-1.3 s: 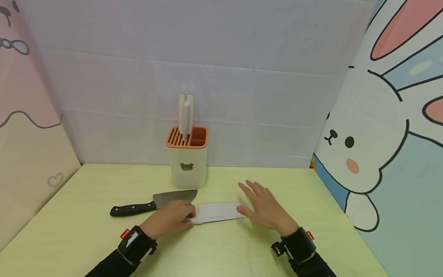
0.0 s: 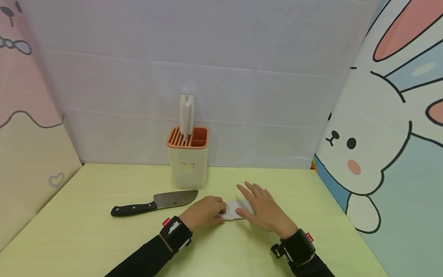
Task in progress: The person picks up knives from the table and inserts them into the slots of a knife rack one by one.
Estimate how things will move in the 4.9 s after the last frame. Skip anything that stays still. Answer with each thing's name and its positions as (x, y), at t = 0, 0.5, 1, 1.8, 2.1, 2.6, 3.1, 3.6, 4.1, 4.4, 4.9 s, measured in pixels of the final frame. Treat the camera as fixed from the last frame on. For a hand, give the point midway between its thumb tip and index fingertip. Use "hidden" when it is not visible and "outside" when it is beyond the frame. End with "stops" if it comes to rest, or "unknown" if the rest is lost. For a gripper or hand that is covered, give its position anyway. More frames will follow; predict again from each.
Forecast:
left hand: (222, 219) (222, 217) (208, 210) (196, 195) (193, 194) stops

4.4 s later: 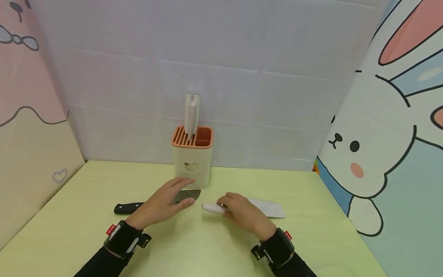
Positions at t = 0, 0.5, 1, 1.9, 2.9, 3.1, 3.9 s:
white cleaver knife: (243, 209) (246, 205) (244, 201) (242, 189) (235, 194) stops
left hand: (195, 190) (194, 191) (195, 191) (196, 191) (199, 178) (204, 171) (235, 157)
right hand: (220, 211) (224, 201) (226, 193) (235, 178) (233, 178) stops

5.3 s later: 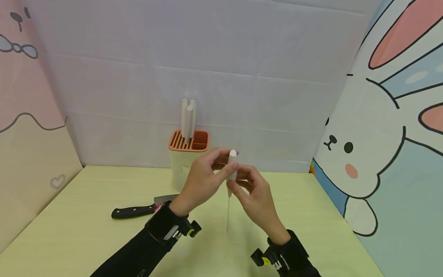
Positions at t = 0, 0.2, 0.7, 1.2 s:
white cleaver knife: (230, 192) (230, 191) (217, 171) (199, 140)
left hand: (236, 160) (236, 159) (220, 135) (202, 102)
right hand: (229, 177) (230, 176) (240, 171) (240, 172)

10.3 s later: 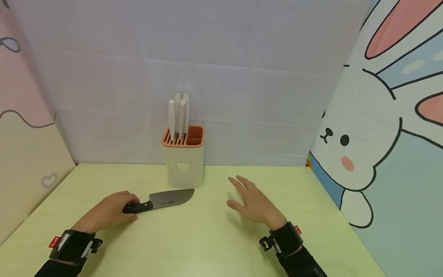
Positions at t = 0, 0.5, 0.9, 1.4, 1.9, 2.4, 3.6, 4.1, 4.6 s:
black-handled steel knife: (152, 202) (152, 202) (154, 204) (162, 204) (171, 206) (182, 207) (210, 210) (219, 212) (225, 213)
left hand: (139, 213) (138, 212) (140, 213) (148, 214) (159, 215) (170, 215) (197, 217) (206, 218) (212, 219)

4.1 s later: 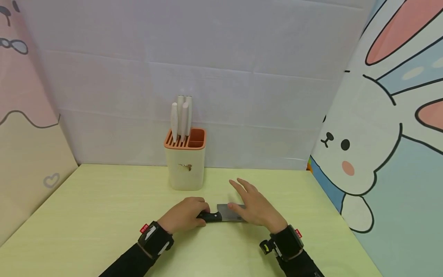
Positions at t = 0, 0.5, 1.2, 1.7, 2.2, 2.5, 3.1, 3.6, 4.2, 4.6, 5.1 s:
black-handled steel knife: (219, 214) (226, 215) (227, 216) (227, 215) (227, 215) (227, 215) (228, 215) (228, 217) (229, 209) (229, 196) (223, 185)
left hand: (207, 220) (212, 221) (214, 219) (203, 204) (187, 195) (186, 194) (186, 193) (184, 192) stops

